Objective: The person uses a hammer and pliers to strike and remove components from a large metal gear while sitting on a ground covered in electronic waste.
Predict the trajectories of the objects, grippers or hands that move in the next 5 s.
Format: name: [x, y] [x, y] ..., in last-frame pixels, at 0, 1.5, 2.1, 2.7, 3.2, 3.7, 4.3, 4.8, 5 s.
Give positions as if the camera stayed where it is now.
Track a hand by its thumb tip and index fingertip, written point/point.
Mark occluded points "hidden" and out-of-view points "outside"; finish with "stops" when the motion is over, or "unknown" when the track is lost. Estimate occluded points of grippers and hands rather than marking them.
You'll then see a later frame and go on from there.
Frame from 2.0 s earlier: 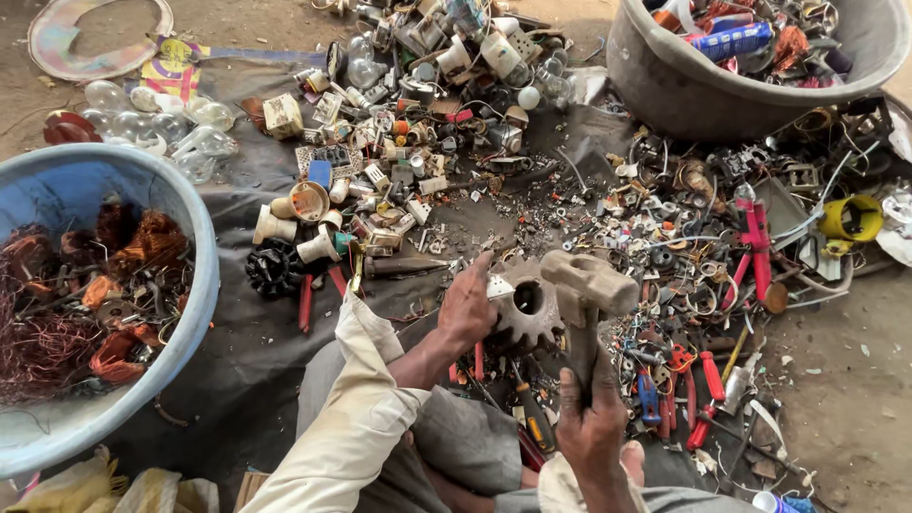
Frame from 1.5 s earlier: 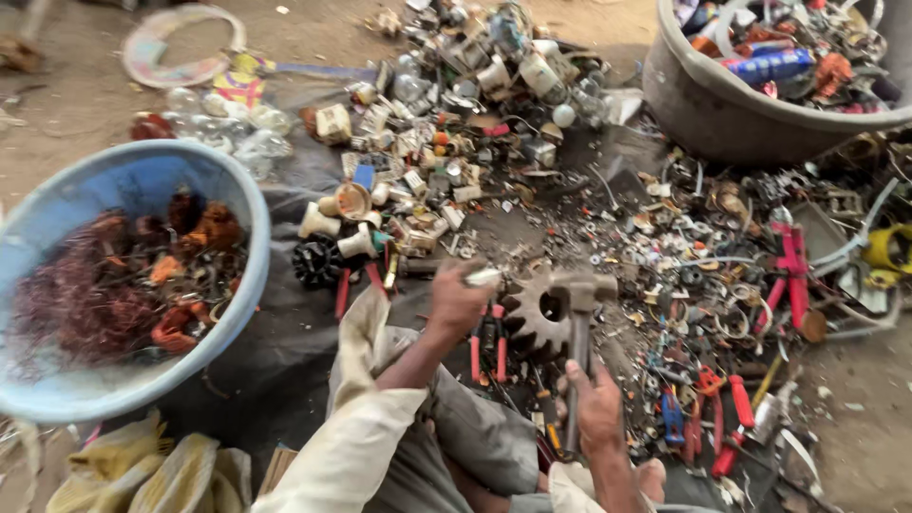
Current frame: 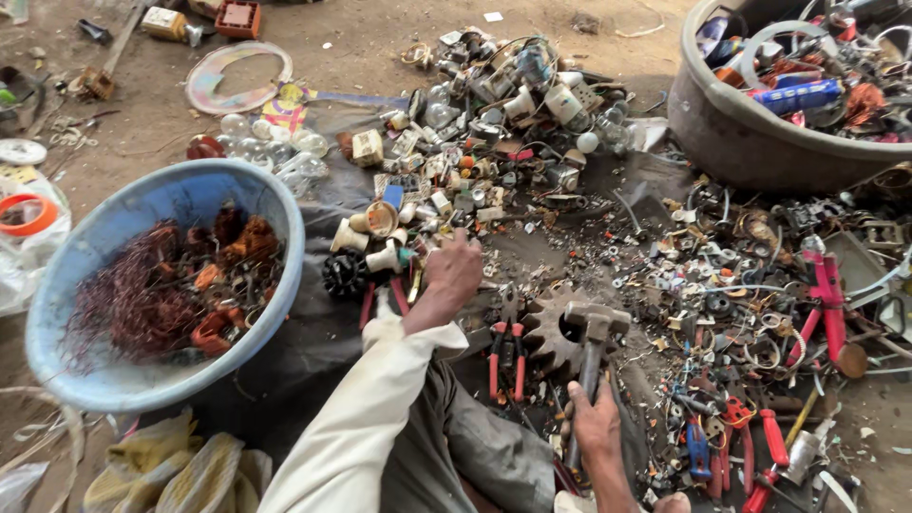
white plastic socket plate: hidden [478, 275] [447, 276] [490, 304] [308, 459] hidden hidden hidden hidden
small white electrical switch: [490, 214] [490, 214] [517, 261] [511, 281] [575, 375] [534, 390] [562, 509] [552, 444] [544, 359]
left hand: [469, 261]/[465, 260] [479, 244]/[480, 246] [435, 248]/[446, 248] [491, 265]/[506, 273] [329, 472]/[351, 410] [266, 463]/[257, 420] [555, 435]/[564, 416] [552, 387]/[564, 383] [549, 343]/[549, 335]
right hand: [571, 385]/[577, 388] [568, 391]/[584, 393] [539, 275]/[538, 257] [548, 304]/[536, 279] [577, 370]/[568, 334] [528, 379]/[535, 354] [566, 459]/[566, 438] [574, 435]/[582, 406] [587, 406]/[597, 390]

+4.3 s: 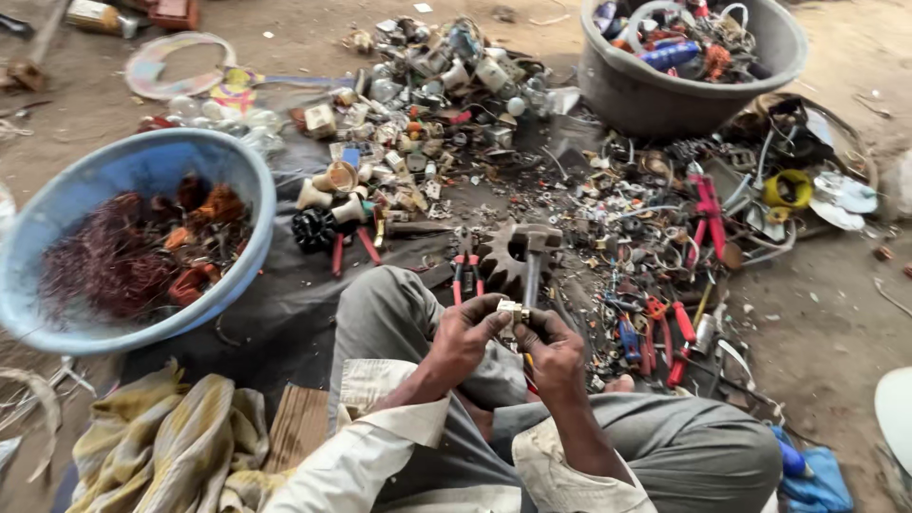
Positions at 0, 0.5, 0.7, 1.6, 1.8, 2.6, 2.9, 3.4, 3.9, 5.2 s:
metal hammer: [533, 264] [533, 264] [533, 264] [537, 249] [530, 256] [522, 259] [539, 245] [535, 261] [523, 274] [559, 278]
small white electrical switch: [512, 311] [503, 302] [492, 264] [495, 252] [493, 252] [491, 256] [492, 256] [492, 254] [489, 258] [465, 252]
left hand: [505, 311]/[511, 301] [501, 290]/[510, 289] [495, 264]/[494, 261] [498, 273]/[486, 239] [497, 273]/[485, 241] [494, 277]/[483, 245] [496, 278]/[482, 247] [497, 278]/[484, 247] [495, 279]/[484, 251] [476, 273]/[473, 243]
right hand: [515, 326]/[514, 314] [521, 319]/[525, 300] [530, 309]/[538, 298] [532, 294]/[547, 281] [528, 300]/[545, 290] [521, 302]/[540, 288] [533, 294]/[546, 280] [534, 306]/[557, 287] [524, 316]/[544, 298] [558, 296]/[551, 298]

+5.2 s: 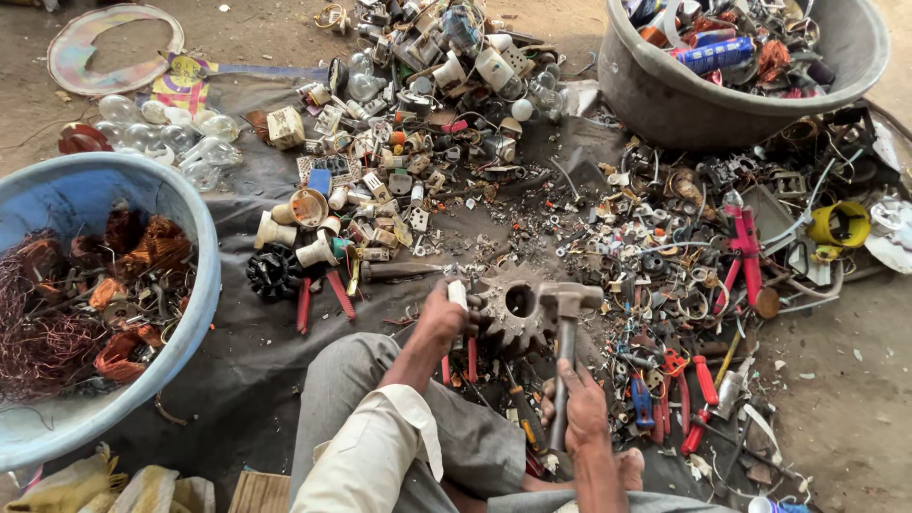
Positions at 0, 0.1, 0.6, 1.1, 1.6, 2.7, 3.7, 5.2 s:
metal hammer: [567, 335] [572, 340] [579, 337] [611, 353] stops
small white electrical switch: [457, 295] [456, 292] [481, 295] [501, 304] [528, 342] [534, 334] [547, 329] hidden
left hand: [469, 320]/[468, 280] [469, 319]/[469, 275] [478, 309]/[503, 288] [481, 283]/[521, 321] [517, 317]/[535, 362] [527, 344]/[529, 333] [512, 328]/[515, 318] [484, 291]/[499, 298]
right hand: [565, 360]/[556, 357] [568, 360]/[559, 360] [559, 384]/[581, 376] [537, 368]/[546, 347] [534, 361]/[543, 347] [529, 358]/[548, 340] [553, 352]/[582, 333] [535, 307]/[534, 292]

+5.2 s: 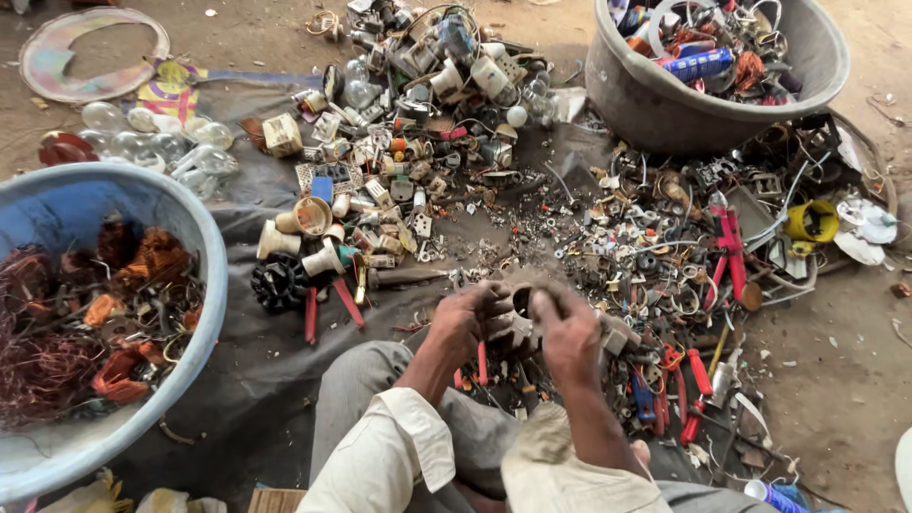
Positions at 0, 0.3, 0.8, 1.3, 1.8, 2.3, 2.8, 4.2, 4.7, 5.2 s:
metal hammer: [616, 339] [616, 339] [616, 339] [616, 339] [603, 346] [598, 350] [572, 327] [537, 333] [589, 347] [592, 328]
left hand: [483, 285]/[498, 292] [518, 305]/[532, 312] [540, 343]/[549, 343] [537, 340]/[545, 336] [514, 325]/[517, 320] [487, 318]/[485, 306] [481, 321]/[481, 303] [490, 327]/[483, 303] [467, 290]/[473, 288] [496, 293]/[490, 284]
right hand: [539, 298]/[537, 283] [530, 326]/[530, 319] [549, 353]/[550, 349] [550, 347]/[545, 341] [576, 354]/[592, 344] [584, 353]/[587, 353] [564, 360]/[583, 328] [537, 374]/[556, 342] [572, 358]/[574, 354] [549, 347]/[561, 334]

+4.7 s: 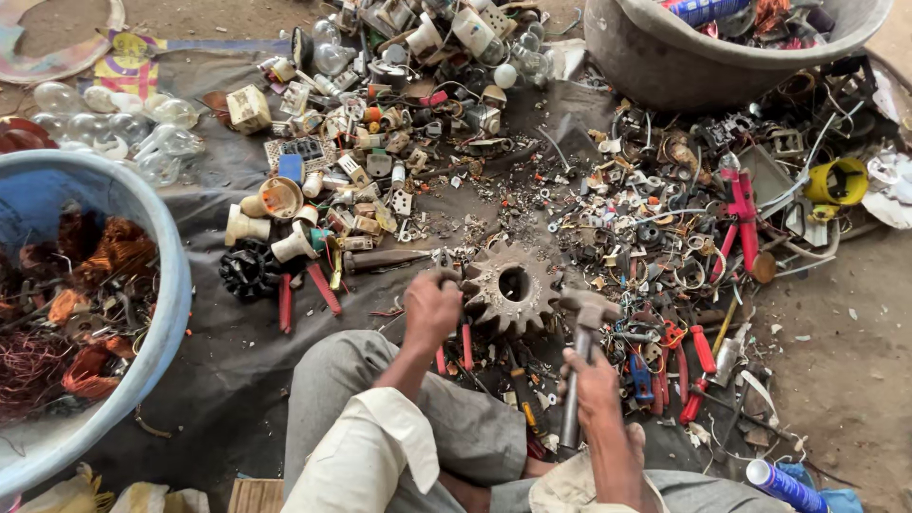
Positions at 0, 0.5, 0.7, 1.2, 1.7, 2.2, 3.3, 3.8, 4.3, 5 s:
large metal gear: [513, 289] [513, 289] [513, 289] [513, 289] [513, 289] [511, 289] [505, 254] [525, 183] [553, 196] [551, 185]
left hand: [451, 281]/[458, 278] [482, 284]/[477, 274] [480, 280]/[483, 273] [484, 278]/[479, 268] [480, 268]/[474, 266] [475, 268]/[479, 274] [441, 251]/[448, 270] stops
right hand: [568, 351]/[570, 345] [542, 340]/[555, 326] [534, 337]/[547, 323] [532, 341]/[545, 325] [493, 293]/[496, 281] [541, 327]/[548, 315] [506, 259]/[520, 251] [534, 169]/[554, 152] [577, 191]/[600, 196] [562, 289]/[567, 272]

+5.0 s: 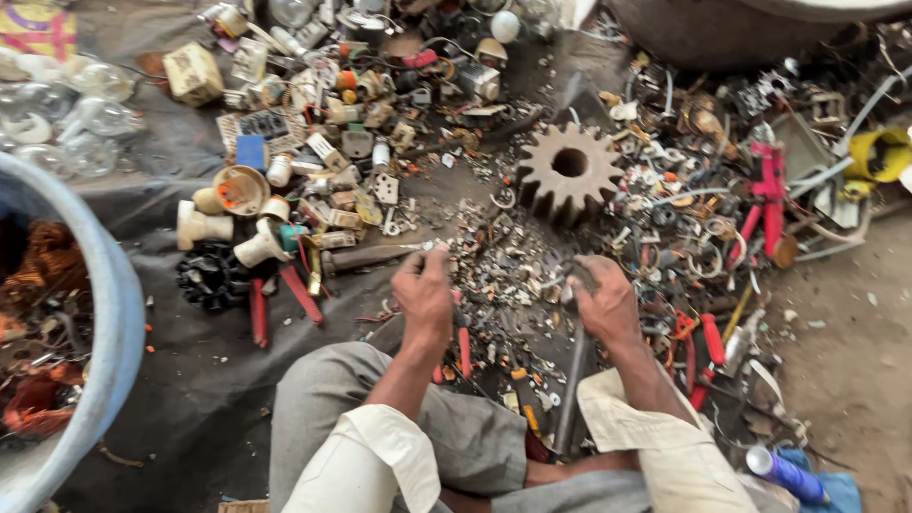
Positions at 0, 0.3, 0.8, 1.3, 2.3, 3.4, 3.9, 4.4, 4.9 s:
right hand: [571, 282]/[576, 263] [532, 301]/[542, 285] [508, 301]/[504, 273] [523, 308]/[506, 285] [532, 293]/[533, 278] [592, 253]/[582, 246] [532, 290]/[529, 286] [549, 287]/[543, 281] [558, 291]/[548, 282]

